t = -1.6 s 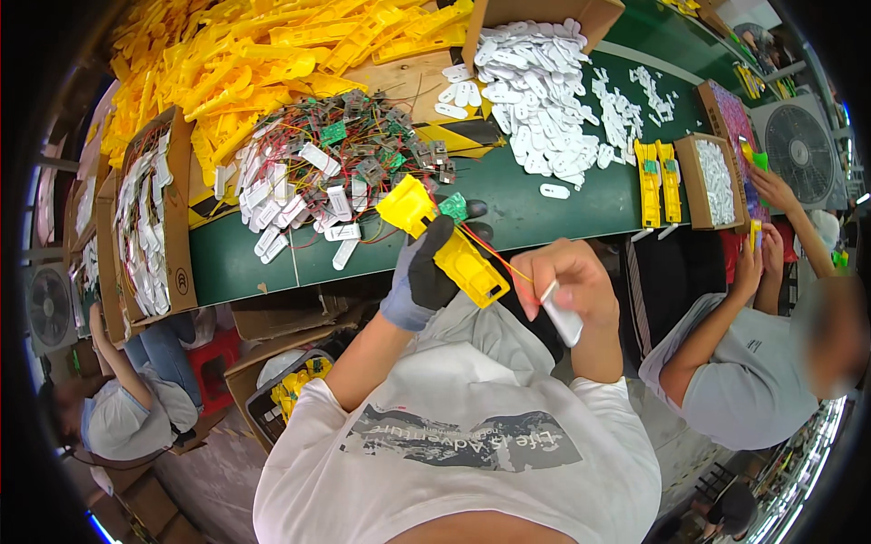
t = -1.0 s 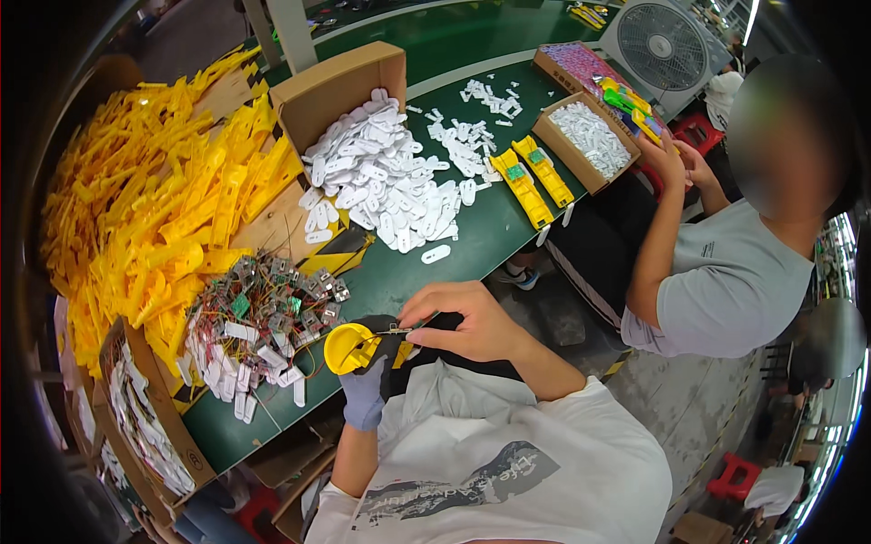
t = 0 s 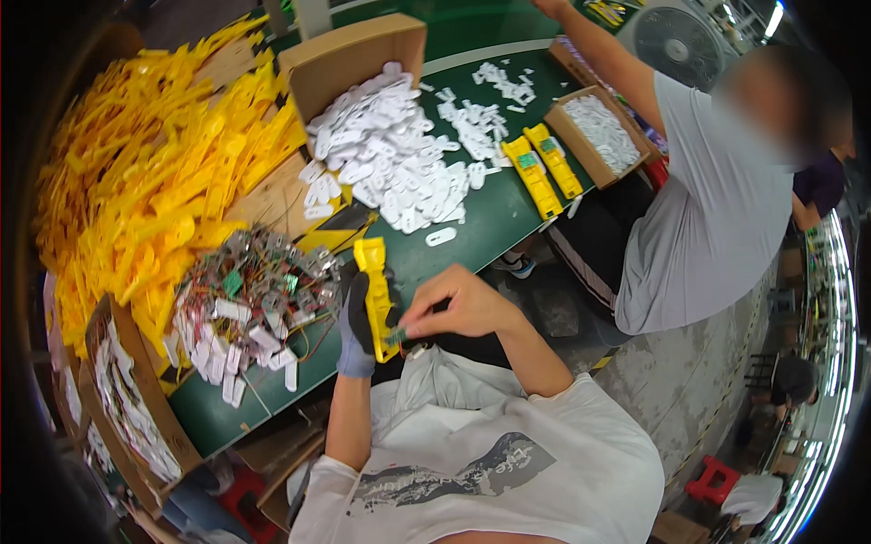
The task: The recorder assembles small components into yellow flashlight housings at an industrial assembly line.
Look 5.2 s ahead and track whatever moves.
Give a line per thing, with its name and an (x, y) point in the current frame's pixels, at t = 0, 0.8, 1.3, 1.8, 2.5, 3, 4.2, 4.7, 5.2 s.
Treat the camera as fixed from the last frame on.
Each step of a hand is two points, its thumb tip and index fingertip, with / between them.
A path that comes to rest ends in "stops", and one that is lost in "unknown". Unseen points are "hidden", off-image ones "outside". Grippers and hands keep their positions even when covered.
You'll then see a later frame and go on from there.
yellow flashlight housing: (377, 299) (397, 280) (408, 277) (404, 276) (410, 277) (401, 286) (408, 284) (408, 285) (442, 269)
green circuit board with wires: (396, 335) (393, 261) (405, 260) (396, 258) (401, 259) (394, 267) (399, 266) (404, 266) (438, 264)
white oval plastic plate: (441, 237) (441, 237) (441, 237) (441, 237) (441, 237) (452, 239) (409, 260) (408, 263) (450, 255)
left hand: (358, 273)/(370, 262) (371, 261)/(390, 257) (382, 264)/(399, 255) (386, 269)/(388, 257) (389, 268)/(395, 259) (377, 268)/(394, 257) (398, 271)/(391, 254) (404, 278)/(397, 264) (440, 304)/(424, 267)
right hand: (415, 333)/(411, 325) (411, 257)/(407, 250) (419, 257)/(417, 249) (411, 257)/(413, 258) (414, 257)/(418, 263) (454, 238)/(455, 227) (414, 275)/(405, 253) (416, 277)/(407, 251) (437, 305)/(448, 242)

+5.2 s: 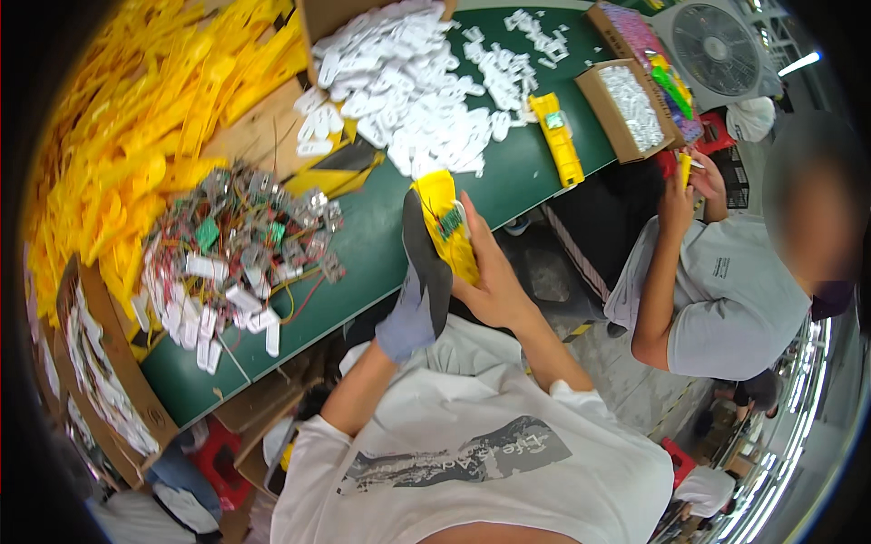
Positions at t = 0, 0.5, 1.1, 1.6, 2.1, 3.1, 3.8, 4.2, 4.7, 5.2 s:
yellow flashlight housing: (449, 228) (593, 124) (586, 131) stops
yellow flashlight housing: hidden hidden hidden (228, 20) (331, 190) (395, 235) (396, 232) (381, 198) (361, 192) (306, 246)
green circuit board with wires: (448, 223) (590, 116) (582, 115) stops
left hand: (443, 266)/(426, 223) (415, 343)/(415, 302) (272, 63)/(264, 38) (192, 72)/(192, 55) (371, 282)/(372, 253) (401, 311)/(411, 284) (400, 313)/(427, 288) (391, 291)/(416, 269) (380, 302)/(400, 282) (348, 296)/(300, 261)
right hand: (443, 271)/(463, 201) (588, 138)/(603, 120) (465, 214)/(467, 208) (403, 224)/(395, 211) (362, 209)/(348, 176) unknown

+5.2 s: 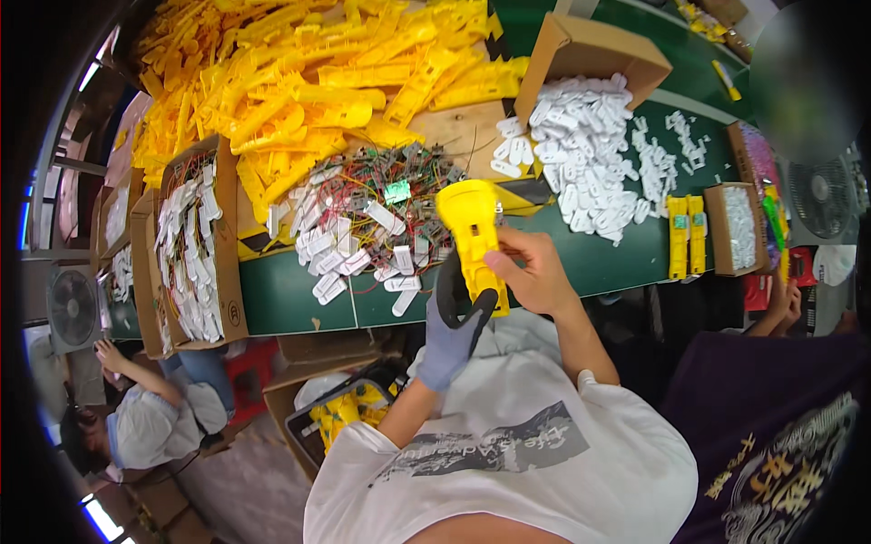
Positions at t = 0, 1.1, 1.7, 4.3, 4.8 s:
yellow flashlight housing: (478, 248) (437, 281) (434, 300) (428, 271) (431, 263)
green circuit board with wires: hidden hidden (491, 219) (468, 248) (477, 251)
left hand: (491, 300)/(461, 256) (463, 297)/(433, 266) (458, 319)/(427, 287) (464, 278)/(436, 253) (469, 274)/(432, 252)
right hand: (491, 254)/(483, 238) (472, 125)/(467, 106) (496, 229)/(497, 206) unknown

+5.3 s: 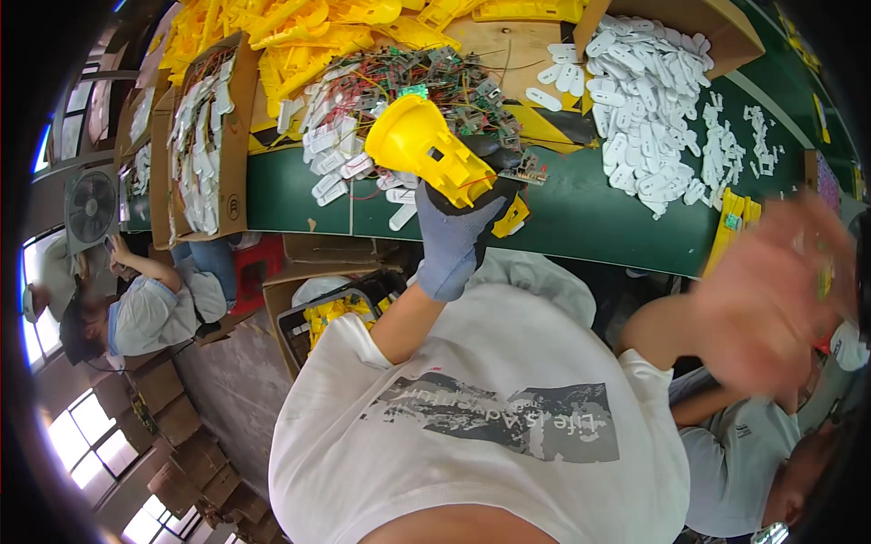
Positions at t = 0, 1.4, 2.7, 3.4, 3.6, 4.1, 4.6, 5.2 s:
yellow flashlight housing: (452, 169) (524, 187) (536, 204) (541, 213) (541, 212) (528, 218) (525, 221) (533, 214)
green circuit board with wires: (517, 174) (537, 174) (544, 186) (544, 193) (544, 193) (527, 192) (530, 196) (540, 195)
white oval plastic plate: (543, 98) (543, 98) (543, 98) (543, 98) (543, 98) (533, 101) (565, 177) (561, 203)
left hand: (498, 201)/(460, 157) (508, 162)/(532, 152) (538, 187)/(545, 180) (529, 193)/(531, 183) (531, 191)/(535, 184) (513, 180)/(521, 157) (527, 177)/(528, 162) (537, 191)/(541, 174)

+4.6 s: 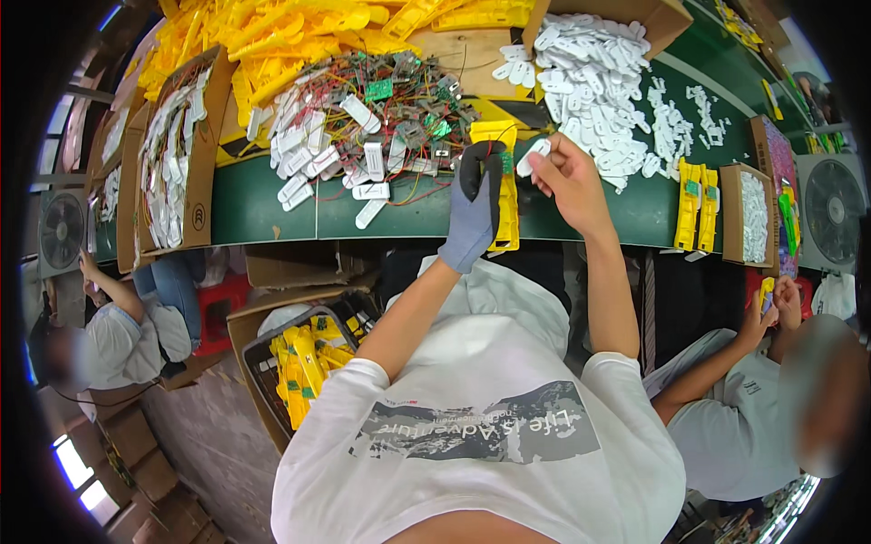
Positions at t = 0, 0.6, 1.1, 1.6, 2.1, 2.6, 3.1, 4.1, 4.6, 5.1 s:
yellow flashlight housing: (502, 186) (510, 190) (516, 192) (510, 190) (511, 193) (518, 188) (705, 207) (720, 212) stops
yellow flashlight housing: hidden hidden hidden hidden hidden hidden hidden outside (379, 156) (335, 200)
green circuit board with wires: (505, 162) (516, 170) (524, 174) (513, 174) (520, 180) (527, 189) (705, 203) (722, 197) stops
green circuit board with wires: hidden hidden hidden hidden hidden hidden hidden hidden (467, 113) (589, 47)
white oval plastic plate: (533, 156) (533, 184) (540, 181) (525, 177) (528, 180) (535, 191) hidden hidden hidden hidden
left hand: (496, 162)/(496, 150) (507, 177)/(509, 162) (516, 182)/(518, 167) (509, 176)/(507, 161) (509, 183)/(512, 167) (513, 205)/(515, 177) (521, 271)/(537, 220) outside (407, 159)/(391, 127) (301, 208)/(326, 172)
right hand: (532, 155)/(533, 159) (529, 183)/(532, 169) (527, 192)/(534, 166) (518, 200)/(523, 163) (528, 192)/(529, 163) (535, 219)/(540, 181) (694, 224)/(714, 220) (491, 154)/(499, 127) (461, 127)/(476, 94) (593, 47)/(592, 37)

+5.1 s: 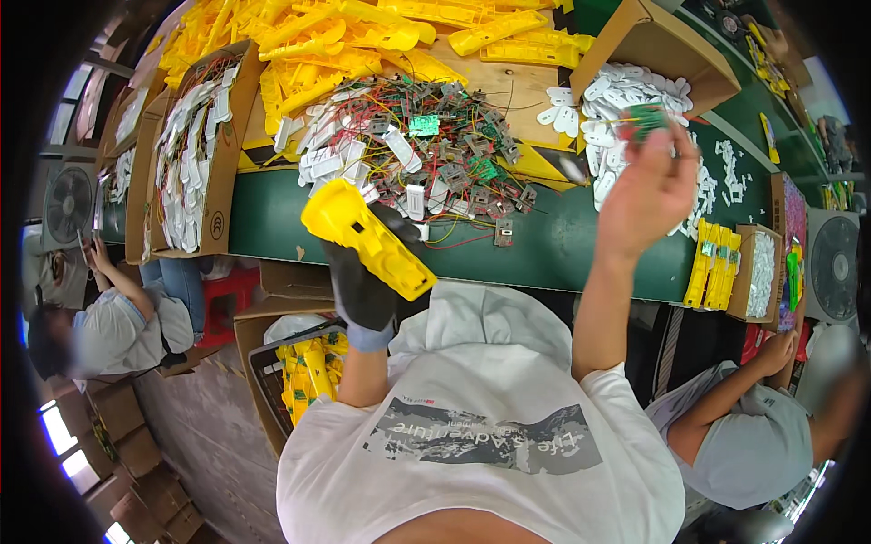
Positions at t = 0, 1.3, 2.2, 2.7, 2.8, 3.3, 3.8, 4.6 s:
yellow flashlight housing: (370, 241) (546, 226) (544, 229) (549, 230) (544, 231) (527, 229) (539, 232) (535, 235)
green circuit board with wires: (645, 122) (556, 206) (551, 212) (556, 210) (550, 214) (532, 210) (545, 216) (536, 220)
white oval plastic plate: hidden hidden hidden hidden hidden (559, 116) (573, 160) (568, 226)
left hand: (335, 246)/(361, 209) (532, 205)/(546, 204) (529, 203)/(548, 213) (548, 216)/(553, 208) (545, 224)/(545, 209) (523, 213)/(518, 186) (539, 218)/(529, 179) (537, 223)/(534, 199)
right hand: (651, 126)/(648, 111) (571, 206)/(573, 199) (563, 211)/(565, 206) (567, 208)/(571, 206) (560, 212)/(565, 211) (557, 118)/(577, 116) (575, 164)/(570, 149) (567, 220)/(566, 211)

